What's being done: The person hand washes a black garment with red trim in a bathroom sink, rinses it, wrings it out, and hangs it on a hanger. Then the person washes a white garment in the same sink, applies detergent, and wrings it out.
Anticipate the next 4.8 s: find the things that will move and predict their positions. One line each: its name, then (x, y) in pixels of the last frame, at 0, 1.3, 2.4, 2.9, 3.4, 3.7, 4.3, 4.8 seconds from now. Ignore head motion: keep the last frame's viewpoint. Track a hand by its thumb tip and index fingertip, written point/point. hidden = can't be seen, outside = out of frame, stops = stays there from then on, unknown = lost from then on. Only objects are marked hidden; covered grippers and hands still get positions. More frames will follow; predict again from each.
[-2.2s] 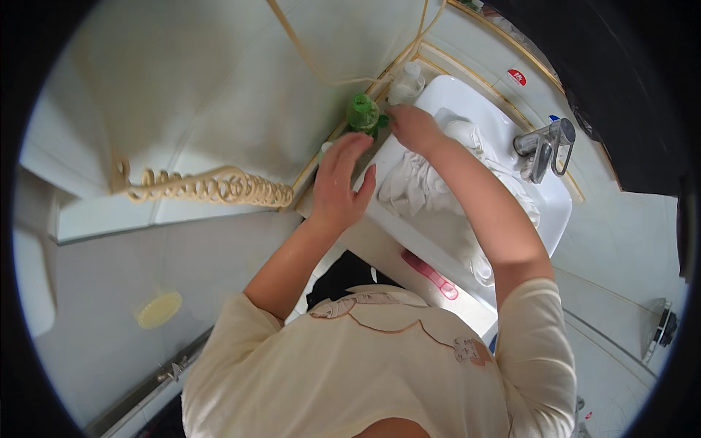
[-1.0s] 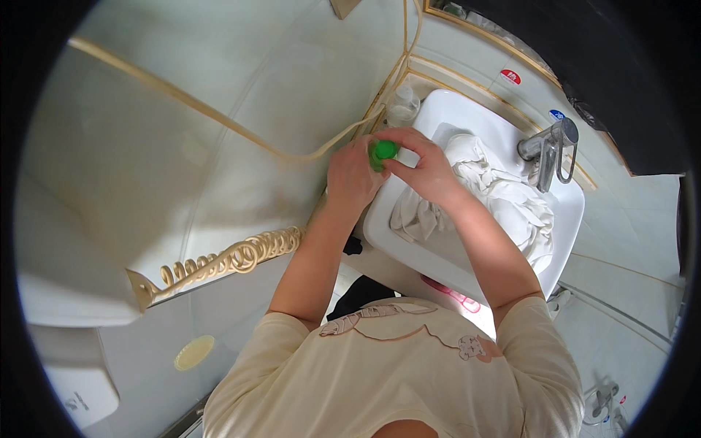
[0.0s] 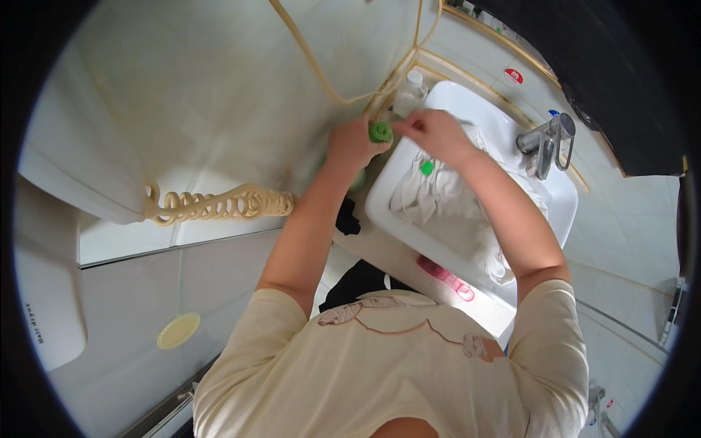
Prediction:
green bottle cap: (427, 168) (392, 130) (385, 127) (382, 125) (360, 123) stops
white garment with green print: (458, 197) (458, 197) (458, 197) (458, 197) (458, 197) (483, 193) (474, 207) (477, 214)
left hand: (388, 148)/(369, 126) (392, 151)/(378, 130) (389, 149)/(373, 128) (384, 148)/(370, 129) (375, 130)/(354, 99) (448, 208)/(457, 180) (437, 246)/(434, 239) (437, 167)/(417, 163)
right hand: (400, 131)/(414, 135) (385, 141)/(400, 127) (399, 148)/(401, 129) (379, 132)/(391, 130) (413, 161)/(420, 139) (465, 219)/(469, 199) (450, 186)/(461, 165) (461, 174)/(469, 167)

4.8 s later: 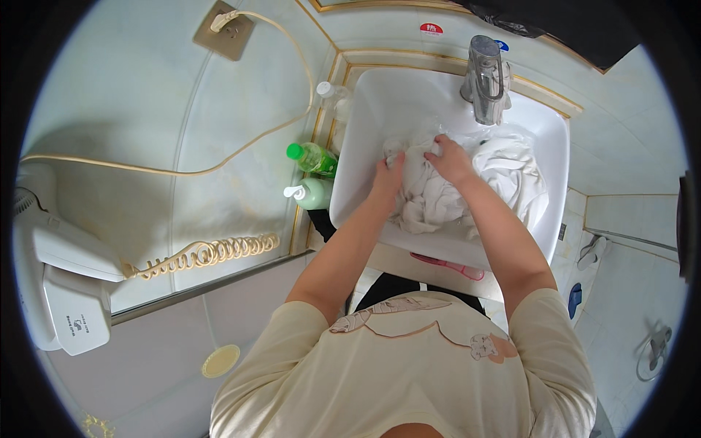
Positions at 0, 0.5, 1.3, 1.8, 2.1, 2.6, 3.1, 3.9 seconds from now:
white garment with green print: (460, 186) (470, 185) (449, 177) (449, 176) (453, 177) (458, 184) (453, 179) (474, 173)
left hand: (402, 155)/(389, 158) (414, 161)/(420, 157) (428, 168)/(415, 138) (472, 193)/(463, 175) (466, 159)/(471, 167) (455, 208)/(444, 194) (470, 184)/(466, 149) (446, 148)/(453, 123)
right hand: (428, 153)/(436, 142) (412, 153)/(420, 158) (434, 159)/(439, 134) (500, 189)/(518, 166) (436, 212)/(441, 202) (530, 182)/(531, 184) (478, 164)/(486, 148) (520, 147)/(534, 146)

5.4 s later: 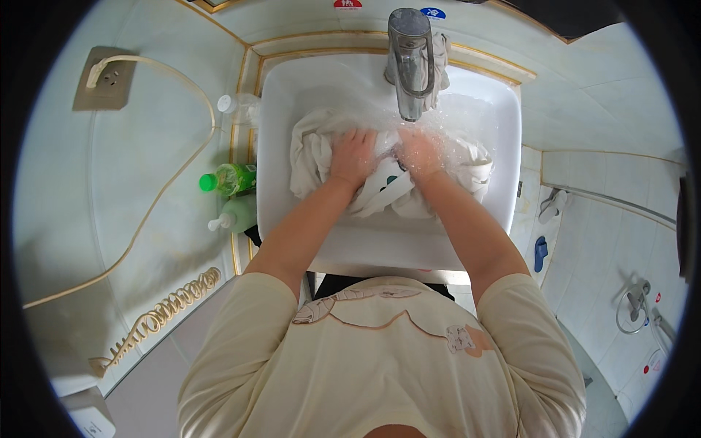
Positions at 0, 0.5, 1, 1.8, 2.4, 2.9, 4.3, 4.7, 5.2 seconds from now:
white garment with green print: (389, 170) (384, 177) (394, 197) (382, 214) (388, 213) (388, 211) (393, 214) (376, 184) (393, 177)
left hand: (380, 155)/(373, 137) (348, 129)/(327, 127) (406, 169)/(405, 154) (350, 208)/(358, 191) (359, 221)/(363, 203) (365, 225)/(369, 200) (450, 219)/(462, 192) (444, 191)/(450, 171) (412, 131)/(418, 121)
right hand: (395, 152)/(398, 136) (394, 162)/(407, 130) (359, 240)/(358, 220) (429, 234)/(436, 206) (402, 167)/(393, 162) (404, 167)/(390, 159) (479, 188)/(443, 173) (454, 208)/(456, 202) (412, 239)/(456, 191)

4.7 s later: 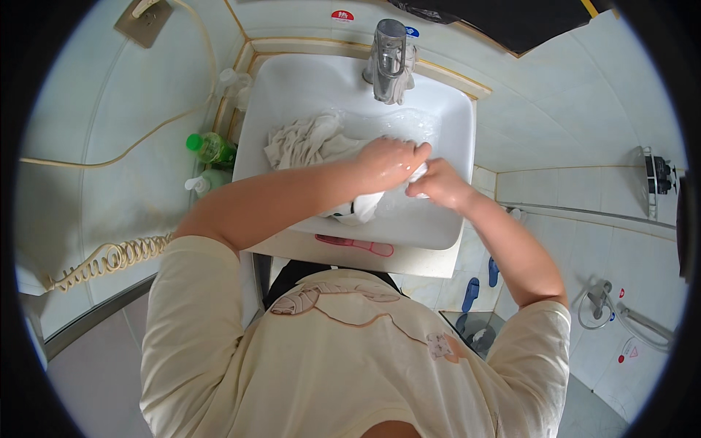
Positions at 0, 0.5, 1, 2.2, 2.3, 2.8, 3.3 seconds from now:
white garment with green print: (345, 164) (363, 151) (392, 170) (394, 148) (401, 149) (400, 182) (357, 158)
left hand: (406, 173)/(411, 156) (383, 113)/(388, 108) (403, 166)/(406, 142) (412, 166)/(435, 150) (414, 172)/(441, 159) (443, 139)/(441, 129) (364, 146)/(384, 140)
right hand: (414, 188)/(416, 184) (380, 196)/(418, 155) (372, 171)/(356, 141) (473, 97)/(399, 23) (485, 95)/(398, 22) (392, 113)/(390, 90) (361, 164)/(387, 151)

